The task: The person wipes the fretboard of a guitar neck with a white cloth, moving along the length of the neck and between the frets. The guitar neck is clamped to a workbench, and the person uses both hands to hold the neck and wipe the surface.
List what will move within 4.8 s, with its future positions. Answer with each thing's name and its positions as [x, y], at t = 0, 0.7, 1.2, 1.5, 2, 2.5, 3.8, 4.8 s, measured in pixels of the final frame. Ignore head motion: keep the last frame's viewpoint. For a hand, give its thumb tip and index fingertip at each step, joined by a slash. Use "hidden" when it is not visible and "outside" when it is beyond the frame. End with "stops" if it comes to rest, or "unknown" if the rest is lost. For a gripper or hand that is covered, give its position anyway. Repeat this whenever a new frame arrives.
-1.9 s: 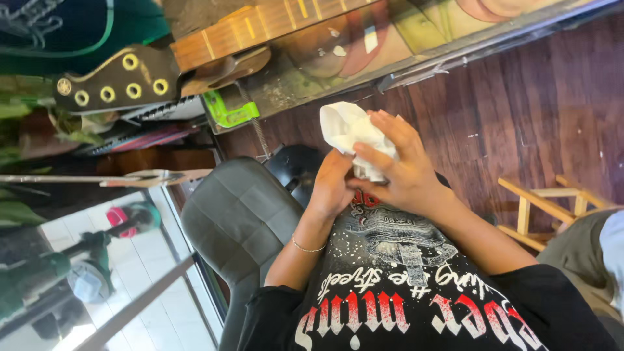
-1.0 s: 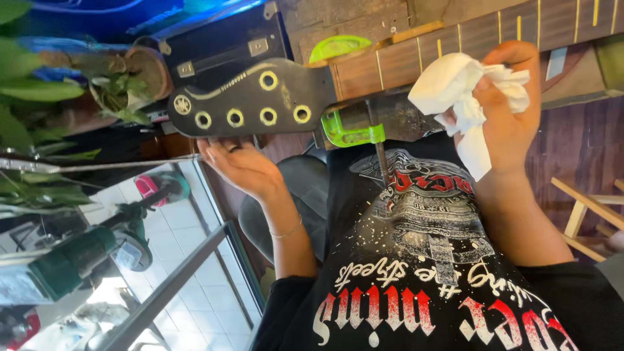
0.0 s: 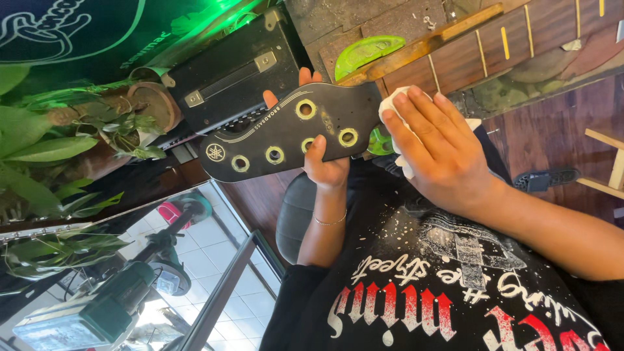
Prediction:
white cloth: [402, 119] [400, 85] [400, 92] [373, 101] [385, 112] [381, 159] [445, 96] [549, 86]
left hand: [318, 136]/[266, 95] [317, 133]/[267, 91] [316, 132]/[267, 89] [317, 131]/[267, 90] [317, 133]/[273, 94] [312, 133]/[269, 91] [316, 131]/[279, 91] [315, 130]/[280, 89]
right hand: [405, 137]/[386, 113] [404, 100]/[394, 69] [408, 108]/[394, 77] [387, 104]/[370, 75] [380, 124]/[365, 98] [382, 166]/[359, 142] [440, 102]/[451, 47] [541, 77]/[556, 45]

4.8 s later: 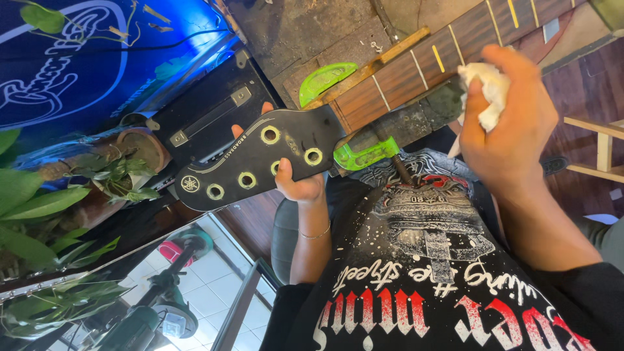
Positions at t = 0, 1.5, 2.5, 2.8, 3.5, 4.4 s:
white cloth: [483, 96] [423, 62] [450, 65] [439, 48] [480, 53] [478, 30]
left hand: [284, 160]/[249, 125] [280, 155]/[231, 127] [284, 157]/[237, 129] stops
right hand: [474, 88]/[480, 60] [430, 73]/[413, 57] [460, 90]/[444, 43] [449, 64]/[434, 26] [492, 79]/[469, 48] [500, 49]/[467, 40]

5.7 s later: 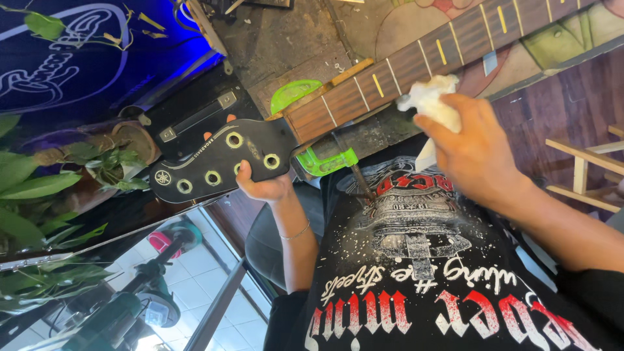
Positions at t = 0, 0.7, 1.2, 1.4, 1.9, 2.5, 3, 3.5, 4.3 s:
white cloth: [431, 107] [419, 84] [420, 81] [409, 54] [421, 48] [456, 62] [461, 63] [493, 60] [459, 37]
left hand: [243, 163]/[206, 138] [221, 156]/[211, 129] [236, 162]/[206, 135] [240, 163]/[203, 139] stops
right hand: [439, 136]/[419, 115] [434, 92]/[417, 79] [434, 85]/[416, 74] [423, 71]/[407, 47] [441, 59]/[427, 32] [471, 72]/[462, 44] [476, 72]/[463, 44] [491, 34]/[501, 27] [466, 32]/[460, 22]

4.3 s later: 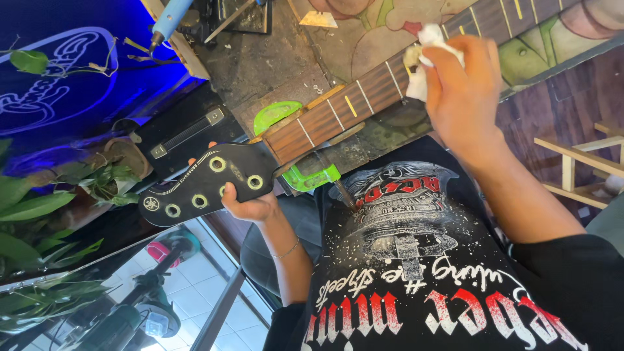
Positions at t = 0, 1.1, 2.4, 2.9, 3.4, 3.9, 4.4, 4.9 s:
white cloth: [427, 62] [435, 64] [444, 69] [456, 92] [452, 93] [469, 64] [479, 72] [478, 77]
left hand: [228, 182]/[191, 163] [233, 179]/[194, 162] [233, 181]/[198, 164] [234, 181]/[199, 163] [234, 181]/[199, 163] [234, 182]/[199, 164] [217, 181]/[205, 162] [344, 147]/[321, 128]
right hand: [434, 58]/[427, 49] [441, 67]/[434, 49] [451, 58]/[451, 35] [463, 77]/[459, 58] [457, 82]/[446, 68] [482, 51]/[475, 35] [489, 63]/[479, 55] [477, 64]/[474, 51]

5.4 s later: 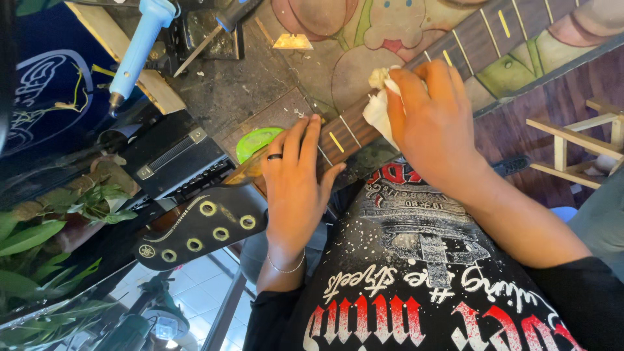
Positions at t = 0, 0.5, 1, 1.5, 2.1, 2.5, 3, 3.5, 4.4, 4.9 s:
white cloth: [384, 99] [392, 123] [388, 126] [448, 139] [439, 61] [444, 79] [441, 58] [446, 39] [454, 52] [450, 59]
right hand: [393, 91]/[394, 74] [400, 107]/[401, 85] [397, 118]/[401, 85] [447, 125]/[449, 99] [439, 73]/[441, 54] [442, 89]/[443, 70] [439, 74]/[438, 57] [449, 57]/[452, 38] [453, 70]/[460, 43] [450, 76]/[451, 55]

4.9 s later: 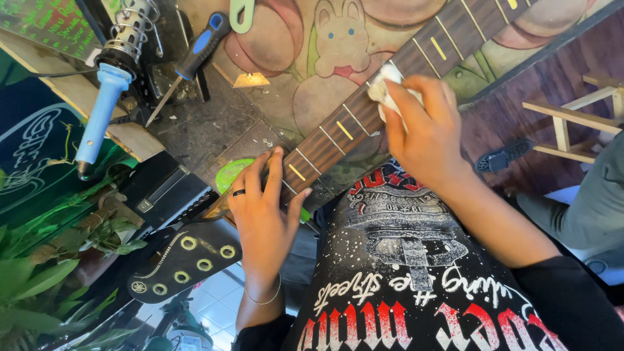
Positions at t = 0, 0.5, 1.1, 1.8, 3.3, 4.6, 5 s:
white cloth: [388, 90] [370, 75] [425, 100] [416, 86] [425, 81] [432, 108] [424, 76]
right hand: [390, 105]/[389, 85] [376, 93]/[372, 73] [435, 90]/[437, 67] [418, 98]/[411, 79] [425, 88]/[421, 74] [429, 116]/[421, 102] [420, 90]/[407, 75]

